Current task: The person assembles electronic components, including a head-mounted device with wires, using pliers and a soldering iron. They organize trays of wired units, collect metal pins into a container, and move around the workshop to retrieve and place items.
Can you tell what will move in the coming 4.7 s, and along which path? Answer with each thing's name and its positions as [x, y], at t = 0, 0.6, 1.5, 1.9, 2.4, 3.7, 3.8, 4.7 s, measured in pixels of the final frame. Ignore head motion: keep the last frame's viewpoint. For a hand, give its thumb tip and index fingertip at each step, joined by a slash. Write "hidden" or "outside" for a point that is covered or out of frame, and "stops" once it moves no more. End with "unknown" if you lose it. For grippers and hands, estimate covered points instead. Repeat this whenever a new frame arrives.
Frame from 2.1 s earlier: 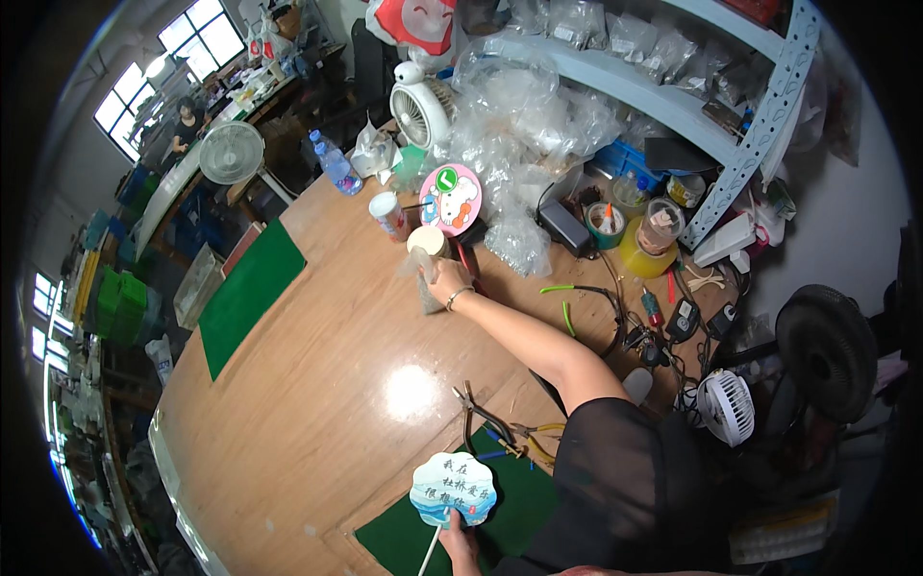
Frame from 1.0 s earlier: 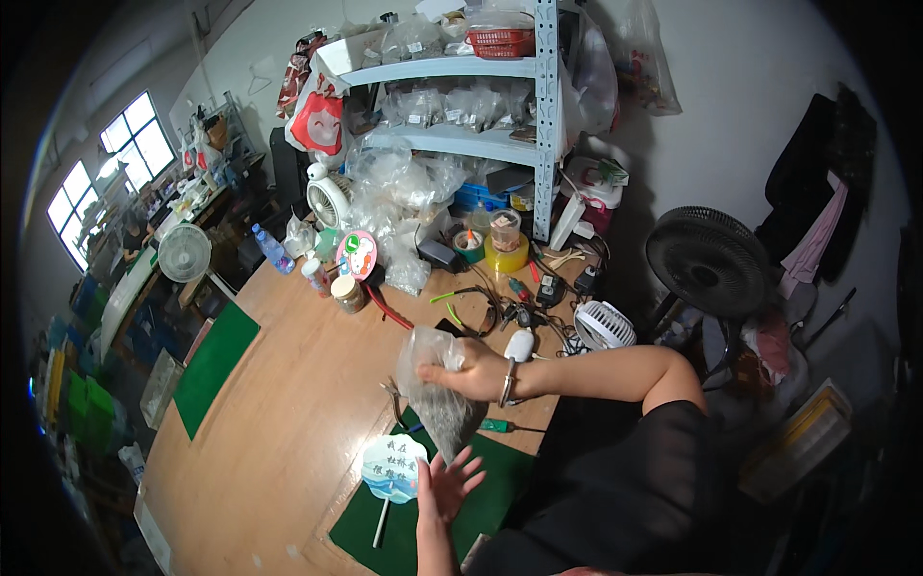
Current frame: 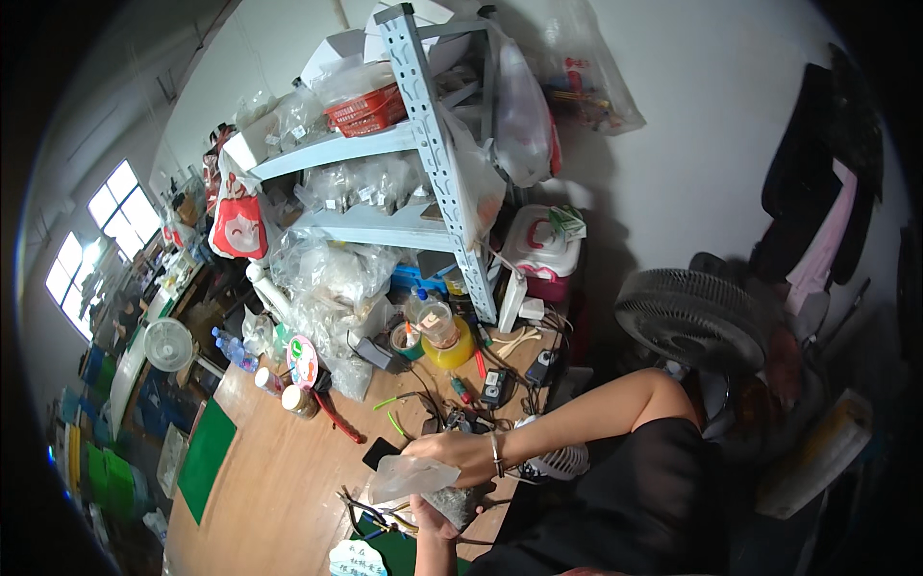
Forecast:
clear plastic bag of small metal parts: [436, 492] [428, 480] [367, 334] [407, 287] [401, 294] hidden hidden hidden
black sunglasses with green temple tips: [414, 413] [414, 413] [414, 413] [414, 413] [414, 413] [347, 469] [342, 545] outside
left hand: [401, 478]/[446, 457] [404, 477]/[440, 455] [352, 567]/[370, 552] [343, 554]/[361, 541] [344, 538]/[362, 527] [380, 562]/[367, 560] [369, 572]/[342, 572] outside
right hand: [424, 484]/[408, 470] [417, 470]/[396, 467] [357, 310]/[363, 321] [406, 273]/[404, 271] [406, 278]/[398, 276] [367, 477]/[364, 473] [374, 544]/[365, 544] outside

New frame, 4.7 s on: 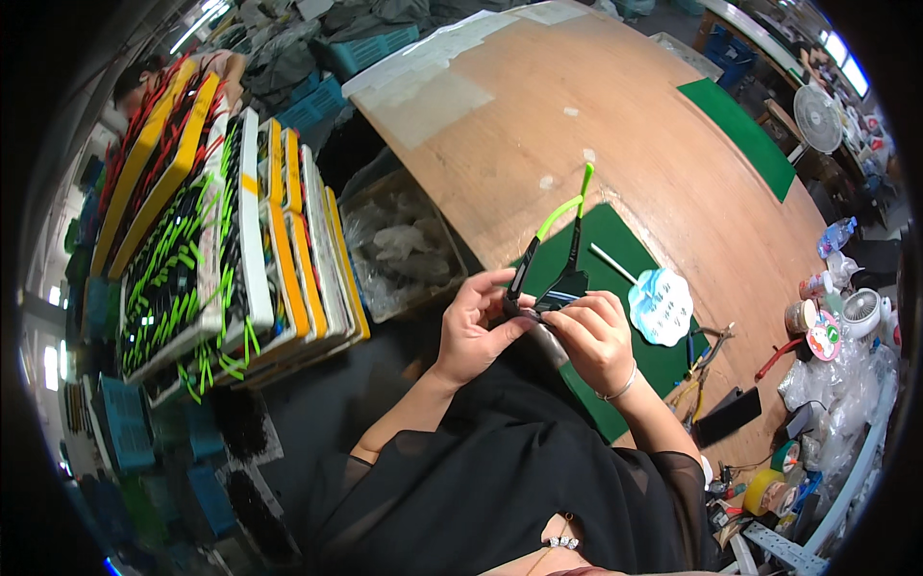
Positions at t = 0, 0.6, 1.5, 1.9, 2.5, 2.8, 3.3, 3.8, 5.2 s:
black sunglasses with green temple tips: [548, 285] [378, 186] [417, 194] [395, 250] [372, 257] [380, 255] [391, 259] [417, 277] [444, 232]
left hand: [525, 322]/[508, 271] [366, 211]/[355, 179] [391, 199]/[389, 183] [353, 212]/[372, 186] [341, 218]/[364, 187] [346, 215]/[363, 190] [354, 215]/[366, 204] [396, 225]/[412, 204] [415, 199]/[424, 196]
right hand: [554, 327]/[552, 315] [400, 214]/[378, 190] [442, 239]/[445, 212] [532, 220]/[527, 213] [496, 246]/[491, 242] [490, 252]/[488, 247] [511, 229]/[508, 225] [470, 132]/[484, 85] [479, 143]/[469, 135]

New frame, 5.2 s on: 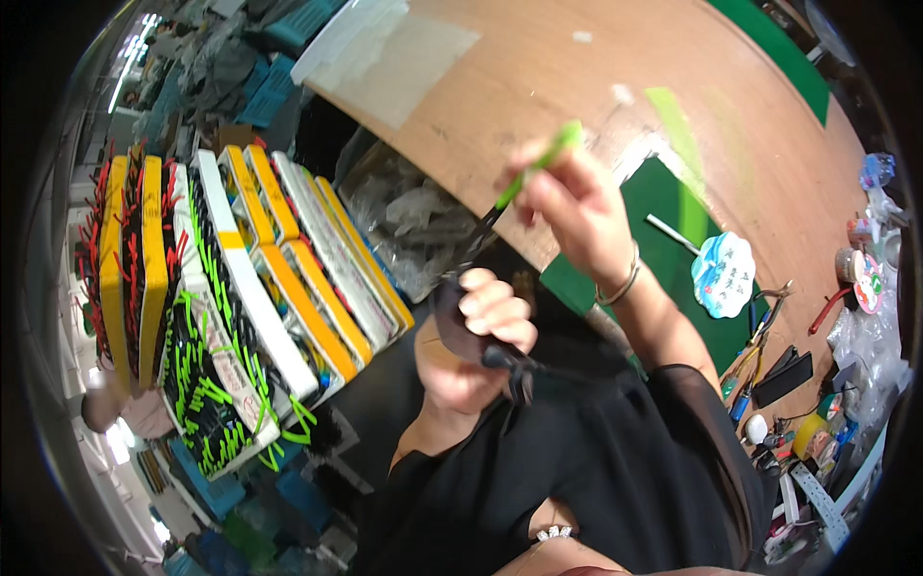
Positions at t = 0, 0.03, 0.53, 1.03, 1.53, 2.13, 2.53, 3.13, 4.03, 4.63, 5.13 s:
black sunglasses with green temple tips: [512, 360] [503, 340] [570, 273] [601, 288] [446, 332] [282, 286] [210, 299] [84, 414] [180, 518] [166, 501] hidden
left hand: [449, 290]/[460, 285] [443, 281]/[452, 276] [488, 226]/[516, 225] [565, 242]/[581, 242] [400, 323]/[404, 317] [382, 370]/[387, 364] [384, 386]/[386, 383] [380, 385]/[380, 378] [381, 417]/[380, 415] [390, 403]/[387, 399] [386, 396]/[388, 392]
right hand: [525, 188]/[503, 171] [533, 205]/[514, 186] [623, 245]/[604, 225] [618, 329]/[618, 277] [502, 327]/[485, 300] [291, 257]/[304, 250] [203, 262]/[208, 242] [74, 368]/[74, 361] [184, 505]/[178, 497] [170, 449]/[158, 437] [397, 200]/[408, 201]

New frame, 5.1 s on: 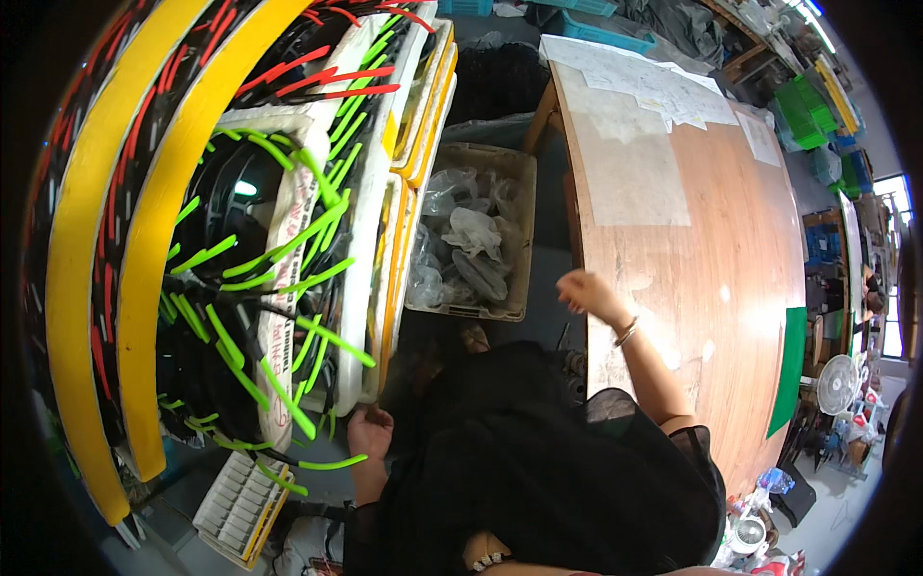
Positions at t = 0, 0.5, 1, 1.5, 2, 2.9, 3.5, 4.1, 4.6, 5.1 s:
green hook rod with metal handle: hidden hidden hidden hidden [534, 127] [535, 312] [545, 354] [542, 399] [517, 423] [504, 447]
left hand: [360, 403]/[367, 401] [437, 357]/[440, 355] [535, 162]/[526, 160] [564, 117]/[556, 113] [536, 126]/[532, 126] [518, 314]/[522, 323] [534, 339]/[528, 350] [547, 374]/[537, 380] [515, 399]/[504, 403] [496, 433]/[482, 438]
right hand: [563, 284]/[561, 289] [601, 199]/[614, 185] [635, 208]/[649, 197] [642, 212]/[655, 203] [640, 209]/[653, 200] [628, 196]/[641, 189] [650, 514]/[653, 525] [619, 500]/[630, 506] [613, 491]/[624, 500] [615, 494]/[624, 500]

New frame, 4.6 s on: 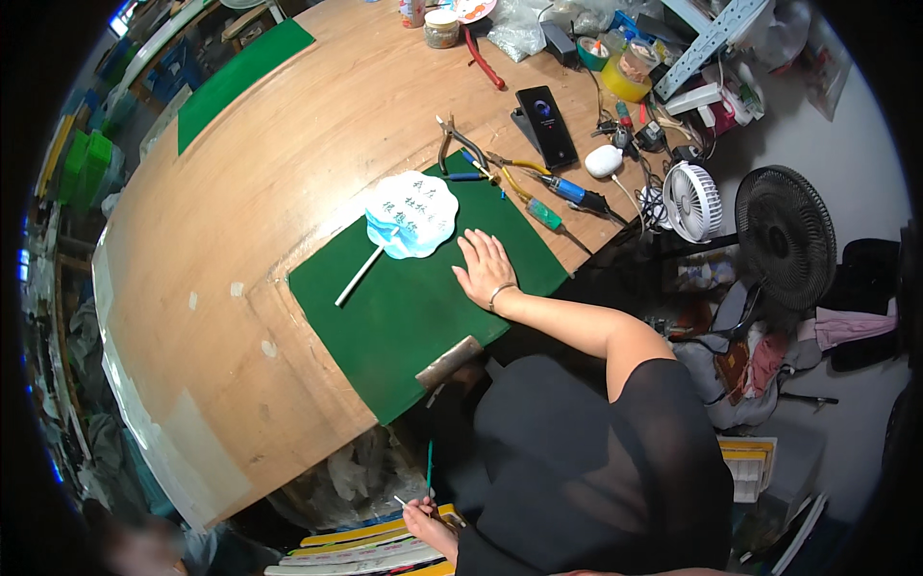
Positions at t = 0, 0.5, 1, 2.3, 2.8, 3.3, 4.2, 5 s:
green hook rod with metal handle: [430, 469] [457, 475] [465, 475] [504, 548] outside outside outside outside
left hand: [402, 506]/[415, 502] [438, 514]/[451, 516] [442, 515]/[451, 518] [507, 562]/[507, 551] outside outside outside outside
right hand: [457, 270]/[463, 239] [459, 268]/[463, 242] [456, 271]/[460, 243] [365, 316]/[350, 302] [513, 536]/[510, 538] [564, 573]/outside outside outside

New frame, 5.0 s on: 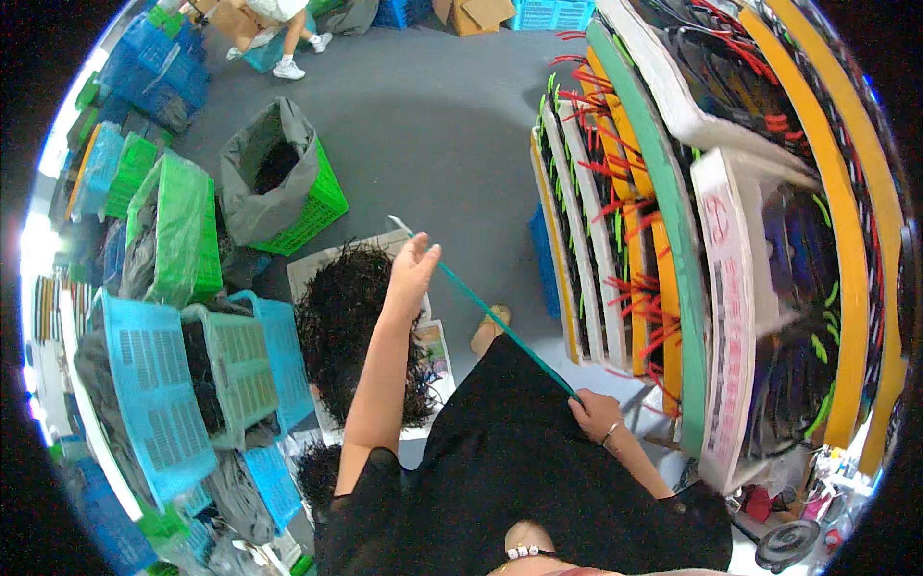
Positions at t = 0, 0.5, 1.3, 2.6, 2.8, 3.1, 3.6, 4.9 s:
green hook rod with metal handle: [498, 320] [548, 306] [532, 241] [527, 197] [521, 187] [495, 176] [493, 197] [453, 168]
stack of sunglasses trays on a blue crate: [707, 245] [707, 245] [707, 245] [707, 245] [707, 245] [707, 245] [710, 217] [703, 248]
left hand: [436, 246]/[424, 235] [391, 172]/[393, 178] outside [697, 69]/[739, 50] [679, 69]/[723, 50] [678, 69]/[720, 56] [664, 82]/[696, 62] [722, 76]/[756, 71]
right hand: [571, 401]/[577, 402] [534, 351]/[540, 354] [516, 244]/[519, 235] [523, 141]/[520, 143] [514, 144]/[512, 147] [490, 169]/[491, 155] [482, 174]/[474, 172] [442, 151]/[433, 143]

